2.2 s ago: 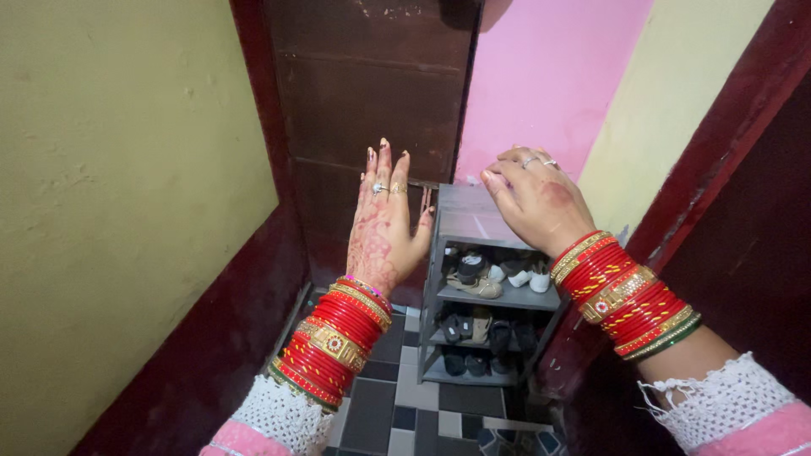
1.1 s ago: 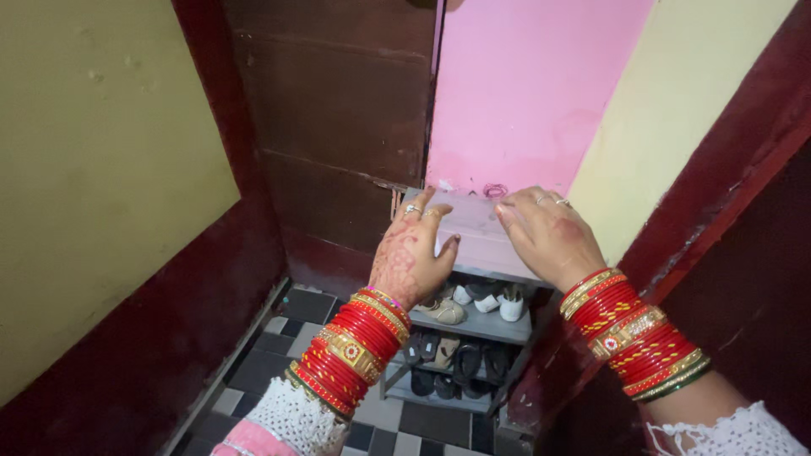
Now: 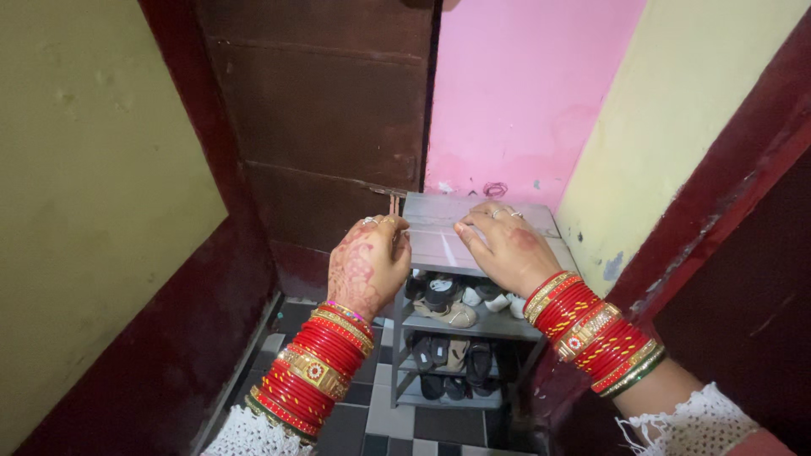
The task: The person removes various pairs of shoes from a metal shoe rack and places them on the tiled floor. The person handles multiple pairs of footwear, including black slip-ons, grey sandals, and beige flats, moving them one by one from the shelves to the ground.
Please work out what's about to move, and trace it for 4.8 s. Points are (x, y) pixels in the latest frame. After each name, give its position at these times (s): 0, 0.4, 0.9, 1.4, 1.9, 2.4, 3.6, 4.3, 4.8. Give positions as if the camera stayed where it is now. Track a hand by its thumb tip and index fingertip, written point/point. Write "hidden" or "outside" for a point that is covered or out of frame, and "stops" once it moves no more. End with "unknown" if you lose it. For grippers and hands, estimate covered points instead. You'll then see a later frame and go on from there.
black strap shoe with white stuffing (right shoe): (441, 291) (441, 291) (441, 291) (441, 291) (441, 291) (441, 291) (441, 291) (451, 302) (454, 301)
left hand: (405, 240)/(403, 228) (414, 233)/(410, 224) (426, 223)/(422, 214) (450, 223)/(448, 215) (449, 259)/(447, 252) (445, 301)/(445, 294) (438, 310)/(430, 293) (439, 318)/(426, 298) (426, 306)/(429, 295)
right hand: (463, 230)/(468, 227) (458, 226)/(461, 220) (466, 219)/(469, 214) (463, 220)/(461, 214) (464, 265)/(465, 262) (453, 308)/(453, 298) (443, 330)/(445, 310) (442, 328)/(447, 309) (444, 328)/(451, 313)

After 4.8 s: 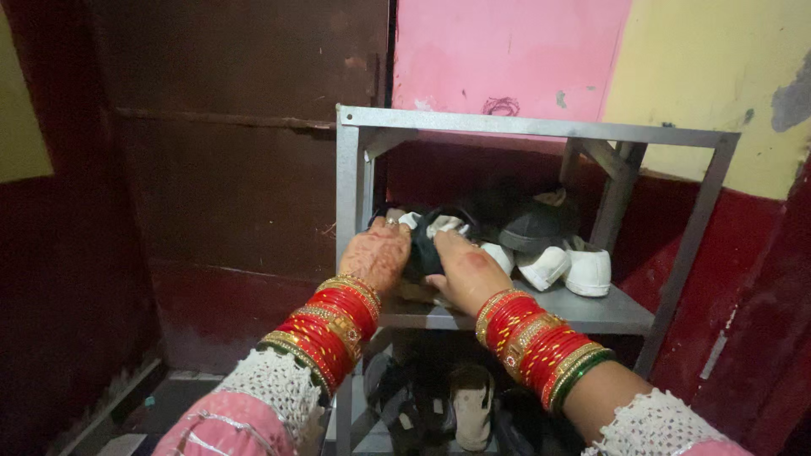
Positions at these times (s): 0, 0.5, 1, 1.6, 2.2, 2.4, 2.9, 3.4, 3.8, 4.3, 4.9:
black strap shoe with white stuffing (left shoe): (400, 228) (401, 240) (410, 260) (357, 311) (174, 439) outside outside outside outside outside outside
black strap shoe with white stuffing (right shoe): (444, 237) (459, 244) (482, 242) (441, 302) (262, 417) outside outside outside outside outside outside
left hand: (394, 250)/(398, 233) (389, 270)/(396, 254) (372, 322)/(391, 289) (301, 393)/(325, 362) outside outside outside outside outside outside outside
right hand: (429, 280)/(441, 248) (443, 286)/(455, 266) (470, 335)/(468, 316) (403, 405)/(409, 384) outside outside outside outside outside outside outside

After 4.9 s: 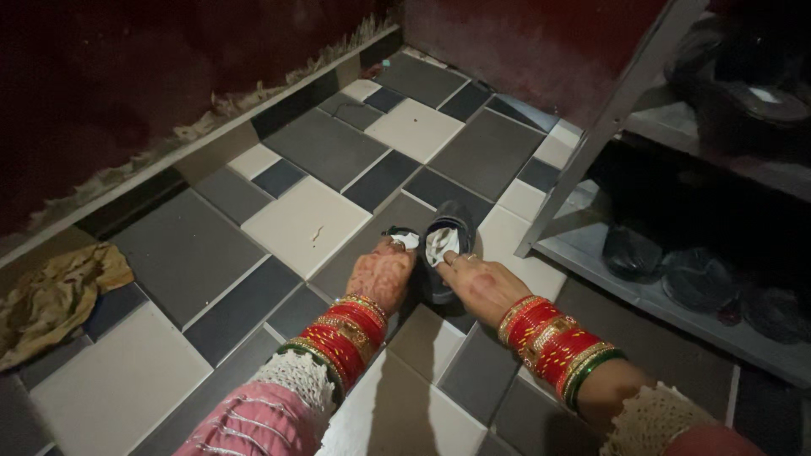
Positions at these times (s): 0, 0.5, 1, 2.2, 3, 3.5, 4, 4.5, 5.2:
black strap shoe with white stuffing (left shoe): (402, 246) (394, 248) (376, 250) (372, 252) (374, 255) (344, 253) (339, 251) stops
black strap shoe with white stuffing (right shoe): (445, 247) (435, 248) (416, 251) (410, 252) (415, 255) (388, 253) (382, 249) stops
left hand: (400, 271)/(408, 259) (391, 279)/(398, 272) (370, 282)/(379, 276) (377, 301)/(372, 283) (378, 297)/(379, 296) (358, 289)/(357, 292) (354, 291)/(355, 286) (335, 282)/(336, 276) (414, 269)/(415, 264)
right hand: (458, 281)/(446, 269) (450, 285)/(436, 269) (425, 286)/(414, 273) (408, 304)/(409, 289) (422, 300)/(412, 292) (394, 294)/(396, 297) (382, 305)/(378, 287) (404, 293)/(393, 283) (477, 273)/(467, 255)

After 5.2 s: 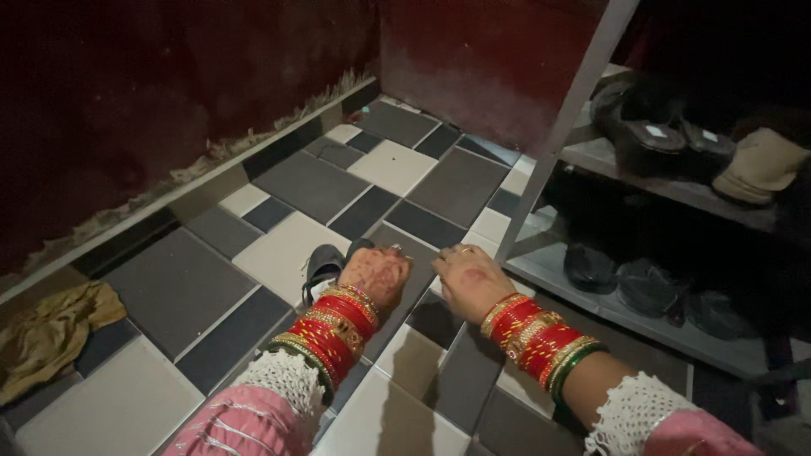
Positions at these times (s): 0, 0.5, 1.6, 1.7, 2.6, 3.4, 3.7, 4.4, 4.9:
grey sandal with white sticker: (640, 130) (640, 130) (640, 130) (640, 130) (640, 130) (648, 122) (649, 132) (644, 126) (660, 121)
left hand: (394, 284)/(395, 279) (419, 258)/(423, 249) (483, 217)/(490, 198) (517, 210)/(520, 183) (638, 169)/(641, 117) (701, 154)/(628, 92) (691, 182)/(639, 100) (673, 176)/(634, 98) (689, 178)/(648, 89)
right hand: (446, 283)/(438, 268) (500, 255)/(489, 235) (663, 171)/(696, 108) (678, 168)/(720, 104) (708, 163)/(751, 103) (685, 173)/(723, 114) (689, 181)/(735, 130) (686, 156)/(741, 109) (699, 146)/(755, 67)

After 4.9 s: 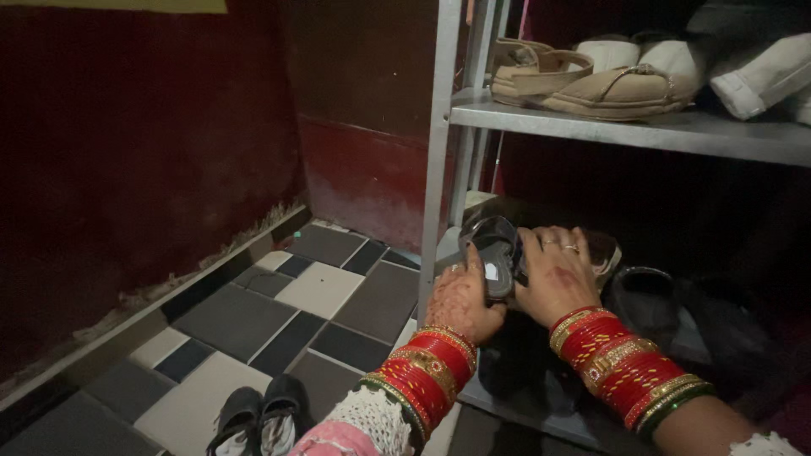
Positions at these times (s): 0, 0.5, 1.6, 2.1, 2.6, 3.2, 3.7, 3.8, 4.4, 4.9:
grey sandal with white sticker: (492, 256) (479, 262) (343, 258) (283, 260) (290, 296) (322, 333) (324, 351) (322, 355) (329, 361) (331, 373)
left hand: (501, 309)/(464, 243) (487, 334)/(451, 244) (378, 346)/(325, 240) (320, 360)/(270, 255) (304, 381)/(272, 290) (338, 396)/(290, 326) (338, 406)/(303, 345) (337, 407)/(305, 344) (342, 419)/(309, 364) (344, 434)/(313, 377)
right hand: (508, 281)/(524, 227) (512, 298)/(492, 249) (420, 272)/(399, 236) (345, 268)/(395, 226) (313, 304)/(330, 312) (341, 337)/(358, 348) (343, 361)/(355, 352) (331, 357)/(339, 350) (345, 377)/(352, 373) (344, 391)/(356, 384)

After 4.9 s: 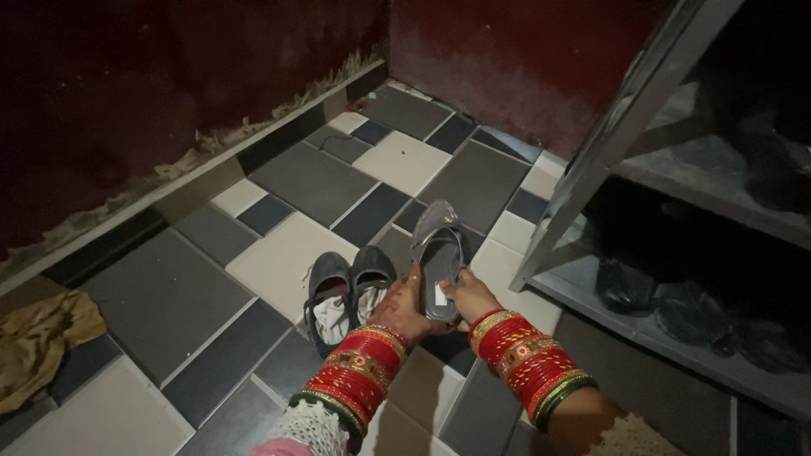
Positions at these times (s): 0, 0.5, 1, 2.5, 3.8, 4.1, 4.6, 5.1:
grey sandal with white sticker: (440, 260) (436, 268) (432, 273) (425, 284) (444, 257) stops
left hand: (447, 332)/(407, 260) (448, 337)/(409, 265) (446, 341)/(406, 271) (416, 345)/(411, 306) (603, 236)/(597, 225) (667, 212)/(666, 199) (746, 168)/(748, 146) (762, 177)/(713, 144)
right hand: (441, 281)/(449, 275) (438, 292)/(444, 289) (435, 294)/(439, 292) (438, 326)/(443, 298) (595, 265)/(594, 233) (680, 250)/(687, 212) (803, 168)/outside (780, 186)/outside

